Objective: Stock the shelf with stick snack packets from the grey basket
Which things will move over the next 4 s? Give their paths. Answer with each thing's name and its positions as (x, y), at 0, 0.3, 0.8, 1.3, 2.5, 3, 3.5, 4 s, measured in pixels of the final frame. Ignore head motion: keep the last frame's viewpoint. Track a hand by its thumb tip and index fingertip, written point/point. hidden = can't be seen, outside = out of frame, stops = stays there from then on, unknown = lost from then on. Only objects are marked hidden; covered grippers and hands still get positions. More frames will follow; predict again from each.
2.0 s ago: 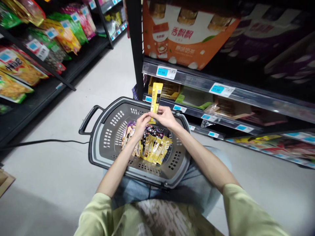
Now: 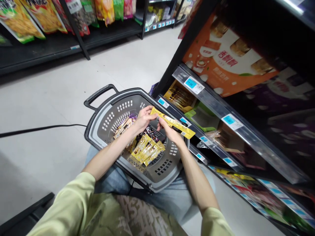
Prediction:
bunch of yellow stick packets: (173, 123) (174, 123) (176, 125) (176, 125) (169, 128) (177, 114) (171, 114) (165, 106)
left hand: (159, 116)/(155, 110) (159, 116)/(155, 109) (161, 118)/(157, 111) (159, 115)/(158, 111) (154, 116)/(154, 113) (160, 112)/(159, 111) (162, 116)/(159, 112) (157, 109)/(153, 108)
right hand: (160, 118)/(156, 128) (160, 119)/(158, 129) (158, 118)/(158, 128) (158, 118)/(156, 127) (157, 123)/(157, 117) (163, 113)/(162, 112) (163, 113)/(163, 112) (158, 118)/(158, 119)

